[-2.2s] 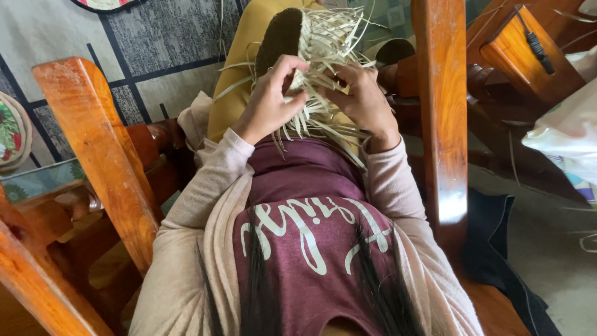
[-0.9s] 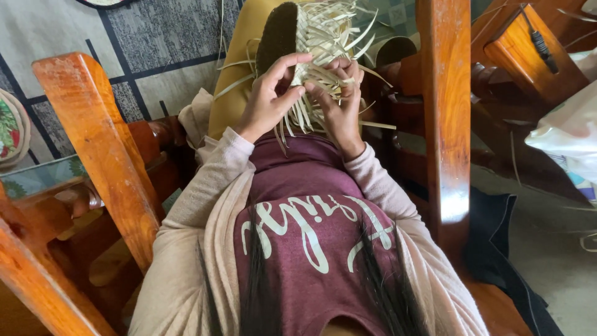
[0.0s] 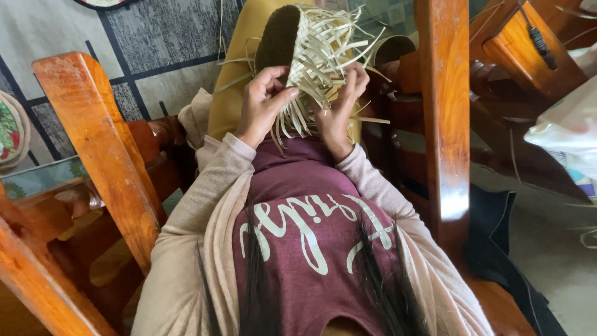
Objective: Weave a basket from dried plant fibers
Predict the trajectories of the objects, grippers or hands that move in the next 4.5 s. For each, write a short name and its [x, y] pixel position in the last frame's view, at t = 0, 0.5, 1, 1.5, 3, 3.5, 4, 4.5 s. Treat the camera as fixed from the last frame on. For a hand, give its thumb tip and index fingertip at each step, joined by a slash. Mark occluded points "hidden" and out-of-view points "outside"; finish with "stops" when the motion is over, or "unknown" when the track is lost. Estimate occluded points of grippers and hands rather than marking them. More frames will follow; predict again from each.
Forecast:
partly woven straw basket: [304, 56] [297, 56] [290, 58] [293, 57] [288, 62] [290, 62] [292, 62] [288, 63]
left hand: [299, 92]/[293, 75] [299, 98]/[296, 75] [291, 95]/[284, 102] [293, 93]/[290, 99] [290, 110]/[284, 105] [297, 85]/[290, 96] [288, 83]/[277, 103] [291, 81]/[284, 94]
right hand: [308, 90]/[341, 64] [309, 95]/[314, 85] [296, 90]/[312, 82] [306, 84]/[322, 72] [307, 90]/[310, 82] [307, 84]/[334, 59] [311, 85]/[333, 61] [297, 89]/[312, 84]

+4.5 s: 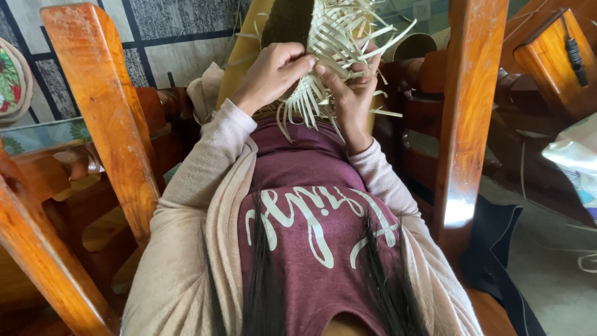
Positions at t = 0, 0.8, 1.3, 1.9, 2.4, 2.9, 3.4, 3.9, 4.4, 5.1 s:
partly woven straw basket: [314, 43] [317, 43] [313, 42] [309, 45] [308, 41] [312, 49] [311, 50] [315, 50] [311, 50] [307, 54]
left hand: [315, 63]/[306, 76] [330, 70]/[305, 79] [316, 68]/[303, 75] [318, 80]/[307, 78] [311, 81]/[293, 79] [313, 87]/[297, 84] [314, 68]/[312, 80] [322, 80]/[313, 87] [318, 82]/[299, 92] [313, 89]/[294, 95]
right hand: [321, 72]/[337, 68] [334, 66]/[355, 46] [322, 71]/[348, 41] [326, 71]/[344, 50] [330, 74]/[336, 57] [322, 69]/[338, 46] [318, 75]/[337, 52] [331, 73]/[354, 51] [327, 74]/[359, 48] [322, 76]/[338, 54]

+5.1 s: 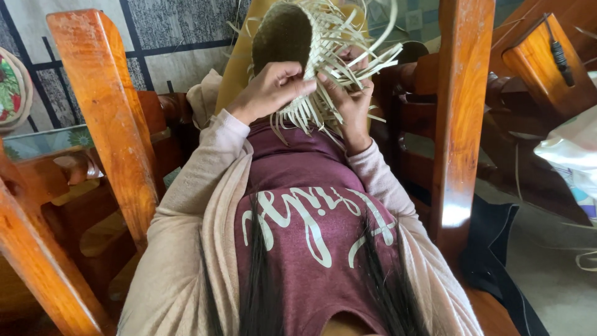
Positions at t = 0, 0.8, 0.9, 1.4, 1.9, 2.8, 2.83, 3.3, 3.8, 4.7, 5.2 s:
partly woven straw basket: [306, 55] [303, 59] [304, 57] [352, 30] [321, 39] [316, 45] [316, 44] [318, 44] [315, 48] [312, 49] [309, 50]
left hand: [312, 88]/[293, 95] [323, 79]/[303, 92] [322, 80]/[304, 92] [335, 78]/[316, 89] [319, 80]/[305, 90] [315, 71]/[307, 88] [316, 71]/[304, 87] [316, 73]/[308, 88] [315, 72]/[312, 85] [318, 83]/[288, 88] [317, 84]/[292, 93]
right hand: [320, 75]/[336, 54] [330, 73]/[348, 56] [328, 71]/[355, 53] [346, 73]/[363, 53] [334, 78]/[338, 69] [329, 67]/[335, 60] [330, 68]/[336, 62] [325, 73]/[343, 54] [326, 71]/[345, 48] [328, 71]/[343, 60] [322, 76]/[338, 54]

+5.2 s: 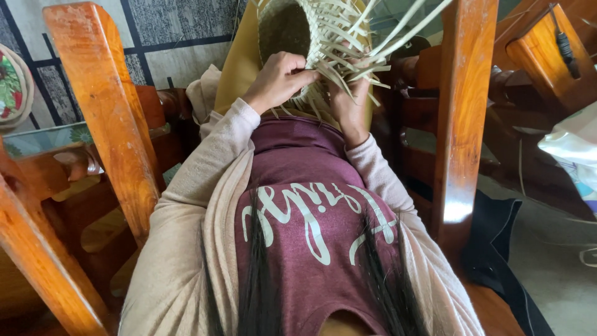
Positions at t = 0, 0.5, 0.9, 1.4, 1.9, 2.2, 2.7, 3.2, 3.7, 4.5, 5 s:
left hand: [319, 77]/[293, 86] [321, 78]/[292, 85] [321, 83]/[302, 84] [316, 79]/[290, 84] [322, 78]/[292, 82] [317, 79]/[295, 90] [315, 74]/[292, 87] [319, 82]/[294, 96] [319, 81]/[311, 83] [316, 69]/[311, 81] [321, 76]/[300, 83]
right hand: [323, 68]/[339, 45] [327, 64]/[337, 51] [327, 63]/[337, 49] [320, 65]/[343, 37] [329, 63]/[350, 46] [322, 69]/[331, 51] [316, 73]/[319, 67] [328, 64]/[334, 57] [326, 64]/[337, 48] [325, 68]/[328, 60] [326, 63]/[325, 61]

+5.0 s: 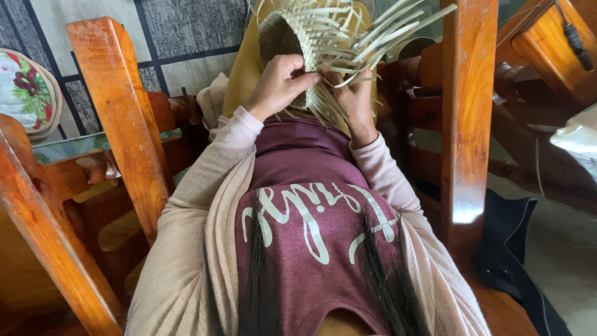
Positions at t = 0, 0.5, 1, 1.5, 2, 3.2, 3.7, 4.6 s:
partly woven straw basket: [307, 52] [306, 54] [308, 53] [311, 52] [313, 51] [312, 54] [327, 34] [319, 36]
left hand: [320, 78]/[299, 86] [322, 80]/[295, 89] [319, 83]/[305, 91] [326, 88]/[305, 88] [320, 62]/[308, 82] [328, 75]/[308, 88] [345, 65]/[330, 80] [315, 77]/[301, 87]
right hand: [323, 65]/[322, 64] [329, 60]/[328, 59] [328, 59]/[339, 55] [325, 79]/[332, 62] [327, 59]/[326, 51] [334, 64]/[334, 60] [355, 54]/[372, 40] [315, 67]/[330, 54]

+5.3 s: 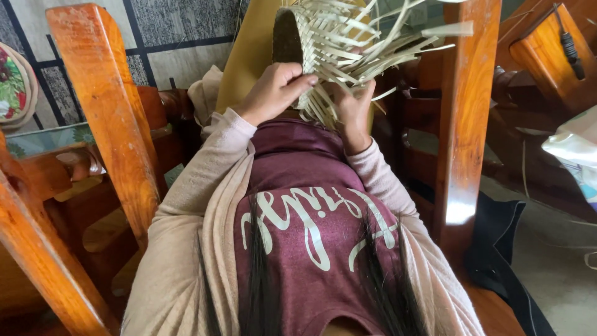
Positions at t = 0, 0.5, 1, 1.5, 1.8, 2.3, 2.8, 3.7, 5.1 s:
partly woven straw basket: [315, 50] [316, 55] [319, 56] [316, 56] [314, 56] [311, 56] [308, 58] [310, 58] [307, 63]
left hand: [315, 82]/[302, 95] [321, 80]/[300, 93] [327, 84]/[306, 94] [327, 82]/[308, 97] [326, 83]/[309, 97] [330, 80]/[316, 96] [317, 79]/[308, 87] [329, 85]/[328, 83] [318, 85]/[314, 93]
right hand: [336, 86]/[355, 79] [331, 74]/[351, 48] [331, 70]/[330, 66] [335, 74]/[338, 71] [331, 68]/[337, 61] [331, 70]/[340, 61] [323, 81]/[330, 65] [340, 74]/[349, 66] [326, 72]/[327, 80]

